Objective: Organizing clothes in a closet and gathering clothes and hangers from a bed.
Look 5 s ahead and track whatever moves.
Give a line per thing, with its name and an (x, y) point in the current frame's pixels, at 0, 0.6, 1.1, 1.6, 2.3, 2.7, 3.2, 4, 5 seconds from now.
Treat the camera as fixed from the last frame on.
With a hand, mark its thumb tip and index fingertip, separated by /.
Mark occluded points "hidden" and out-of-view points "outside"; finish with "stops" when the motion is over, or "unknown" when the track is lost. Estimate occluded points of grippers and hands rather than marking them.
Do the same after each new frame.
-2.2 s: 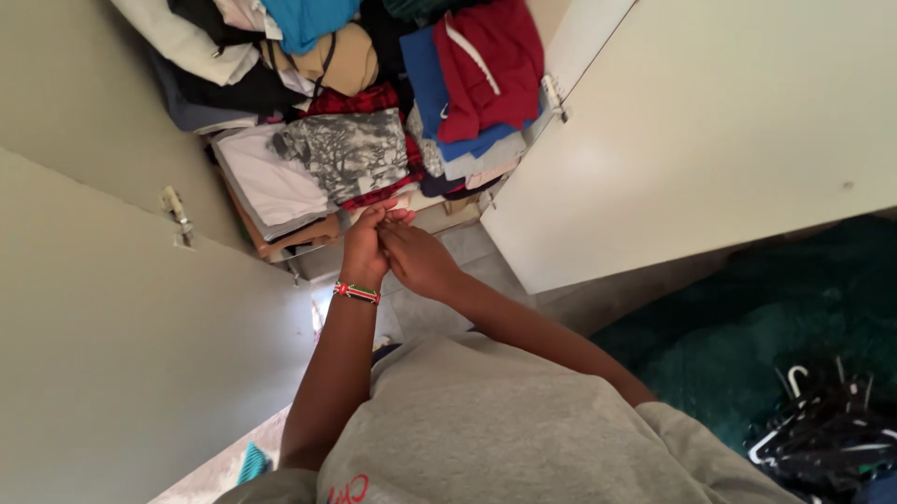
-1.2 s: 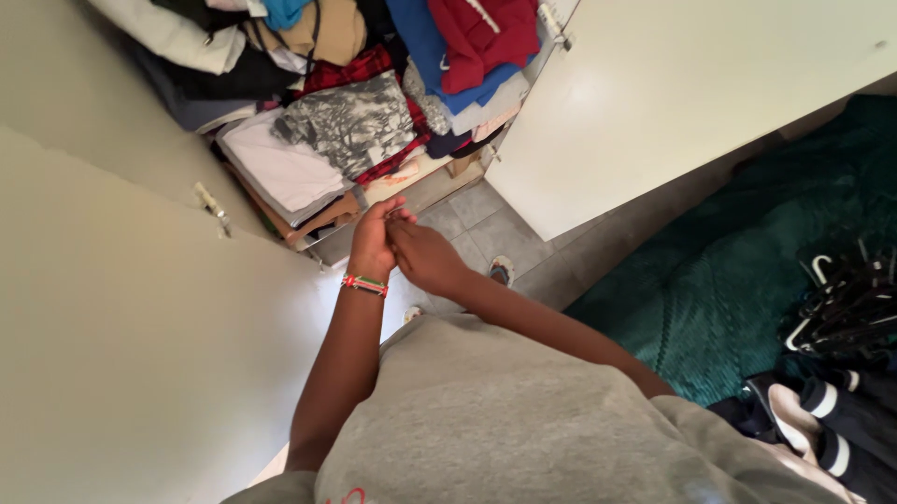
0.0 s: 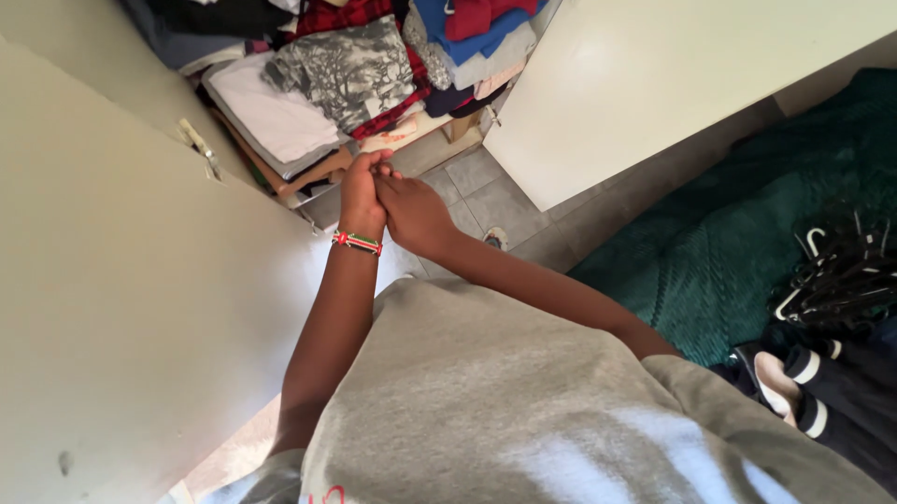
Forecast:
left hand: (375, 153)/(386, 155) (368, 160)/(378, 158) (378, 162)/(387, 158) (367, 157)/(376, 154) (359, 162)/(369, 162) (354, 162)/(366, 163) (358, 163)/(369, 163) (358, 161)/(370, 163) (360, 151)/(371, 153)
right hand: (389, 209)/(375, 181) (379, 218)/(366, 190) (389, 218)/(377, 194) (384, 217)/(367, 188) (378, 224)/(359, 192) (375, 226)/(355, 192) (378, 225)/(358, 192) (379, 223)/(359, 189) (381, 214)/(361, 180)

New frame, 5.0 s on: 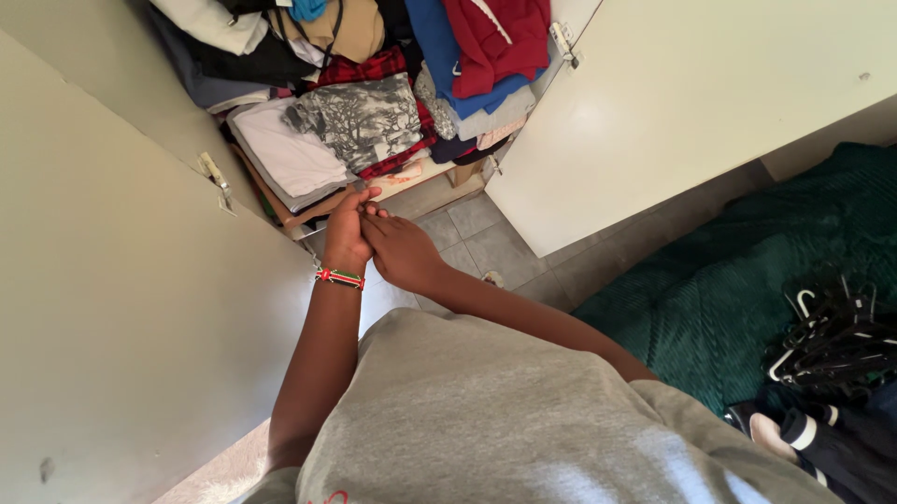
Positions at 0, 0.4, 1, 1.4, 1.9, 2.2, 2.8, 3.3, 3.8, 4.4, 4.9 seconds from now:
left hand: (364, 191)/(375, 193) (379, 189)/(384, 183) (380, 198)/(390, 195) (368, 203)/(377, 200) (354, 200)/(363, 196) (364, 193)/(373, 190) (375, 196)/(381, 194) (383, 193)/(373, 176) (385, 206)/(387, 199) (392, 206)/(394, 195) (378, 204)/(376, 192)
right hand: (378, 250)/(362, 217) (387, 250)/(373, 213) (391, 260)/(380, 219) (379, 244)/(369, 224) (367, 230)/(356, 204) (381, 223)/(370, 190) (378, 237)/(370, 210) (374, 234)/(363, 182) (389, 212)/(385, 195) (391, 204)/(394, 199) (392, 195)/(391, 194)

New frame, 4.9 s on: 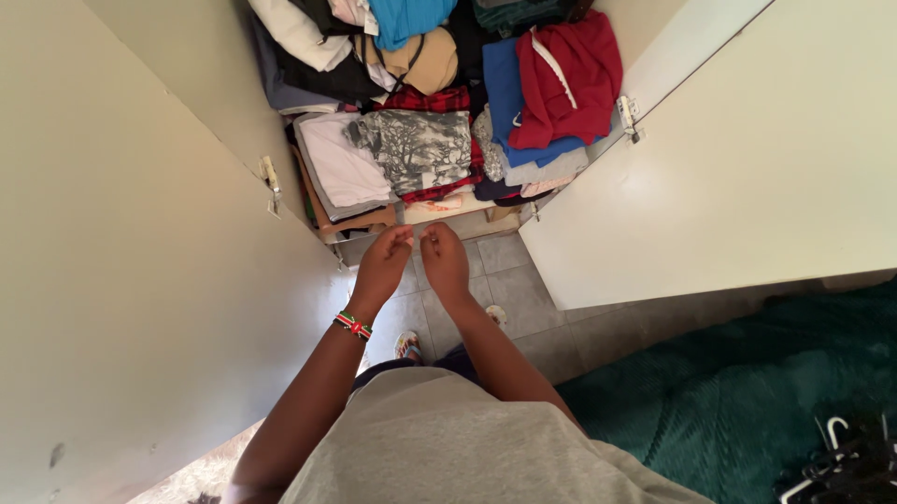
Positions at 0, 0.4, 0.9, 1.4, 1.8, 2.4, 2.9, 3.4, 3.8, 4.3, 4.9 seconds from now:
left hand: (409, 242)/(410, 228) (438, 233)/(440, 215) (502, 221)/(507, 212) (621, 245)/(625, 239) (725, 297)/(730, 297) (772, 378)/(772, 384) (718, 396)/(709, 408) (670, 417)/(656, 430) (694, 446)/(659, 459) outside outside
right hand: (424, 236)/(424, 234) (444, 241)/(445, 219) (500, 236)/(508, 211) (621, 248)/(624, 236) (721, 301)/(724, 293) (768, 386)/(771, 380) (706, 404)/(718, 405) (640, 440)/(650, 443) outside outside outside

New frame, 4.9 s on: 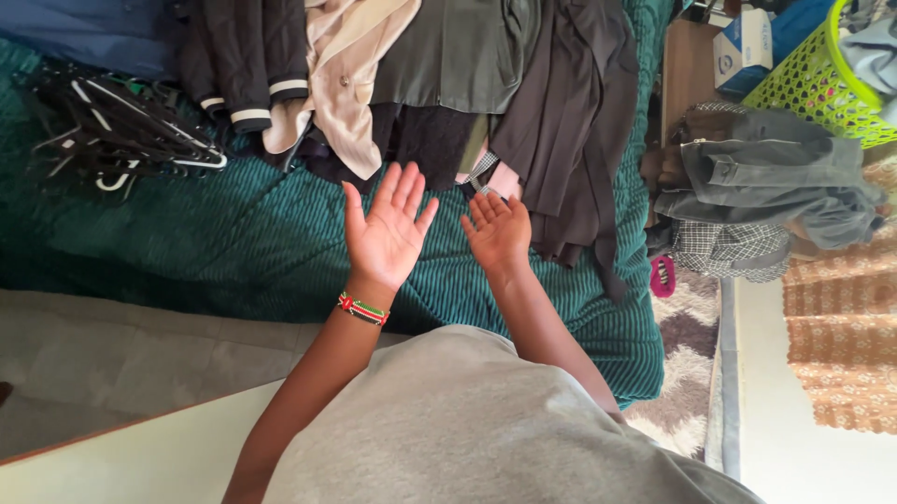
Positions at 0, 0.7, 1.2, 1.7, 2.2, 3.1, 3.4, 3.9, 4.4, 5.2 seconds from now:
left hand: (344, 188)/(402, 161) (397, 107)/(476, 110) (401, 103)/(489, 103) (440, 100)/(492, 111) (410, 68)/(458, 91) (371, 101)/(425, 116) (387, 79)/(426, 95) (336, 67)/(412, 77) (322, 69)/(404, 67) (322, 94)/(346, 130)
right hand: (511, 197)/(485, 191) (611, 148)/(553, 119) (563, 146)/(519, 145) (571, 153)/(523, 147) (579, 166)/(538, 132) (537, 147)/(492, 122) (546, 161)/(503, 131) (524, 139)/(469, 123) (497, 148)/(452, 128) (525, 151)/(504, 179)

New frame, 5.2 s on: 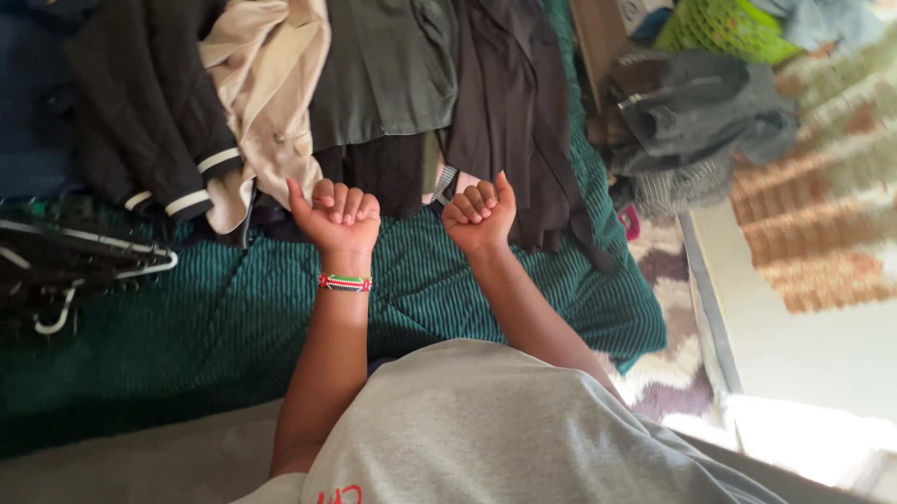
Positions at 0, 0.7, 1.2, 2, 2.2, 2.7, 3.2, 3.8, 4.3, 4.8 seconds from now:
black bomber jacket with white-striped cuffs: (151, 101) (151, 101) (151, 101) (151, 101) (151, 101) (151, 101) (151, 101) (101, 84) (91, 131) (80, 96)
left hand: (285, 178)/(324, 208) (268, 288)/(312, 296) (191, 354)/(242, 358) (183, 309)/(206, 302) (172, 298)/(193, 292) (149, 294)/(172, 287) (72, 229)/(99, 229) (23, 222)/(53, 224) (102, 132)/(103, 118) (102, 191)/(112, 156)
right hand: (503, 172)/(494, 206) (407, 200)/(426, 222) (340, 233)/(360, 254) (298, 272)/(283, 282) (314, 249)/(299, 258) (281, 229)/(266, 241) (231, 194)/(234, 200) (126, 138)/(142, 119) (165, 188)/(184, 191) (165, 43)/(159, 40)

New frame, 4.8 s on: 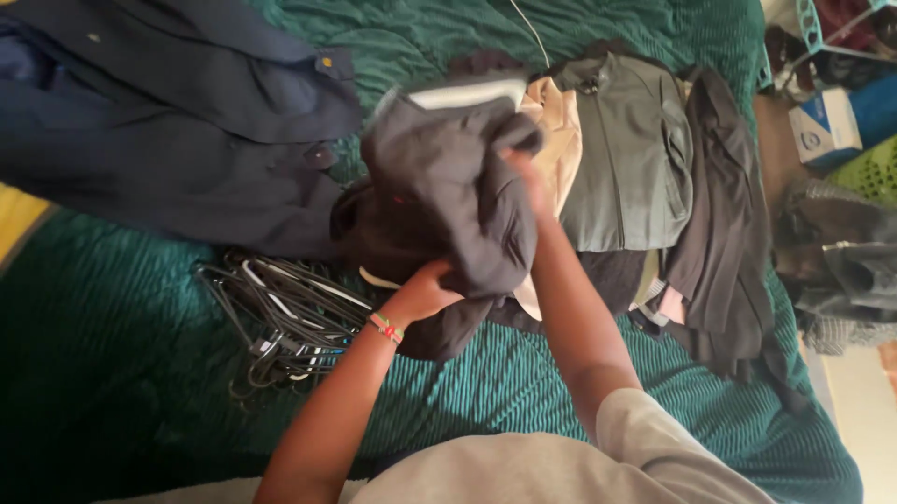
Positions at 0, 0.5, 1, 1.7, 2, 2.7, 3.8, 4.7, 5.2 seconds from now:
black bomber jacket with white-striped cuffs: (446, 203) (447, 196) (462, 220) (452, 202) (345, 209) outside (32, 309) (76, 330) (76, 330)
left hand: (469, 303)/(477, 269) (313, 143)/(339, 128) (407, 98)/(420, 105) (383, 228)/(295, 50) (324, 240)/(251, 132) outside (139, 335)/(85, 318) (320, 368)/(321, 375) (339, 365)/(337, 378)
right hand: (514, 161)/(501, 154) (486, 174)/(474, 116) (502, 306)/(503, 221) (542, 47)/(553, 7) outside (10, 371)/outside (269, 315)/(271, 292) (373, 349)/(377, 312) (394, 338)/(398, 315)

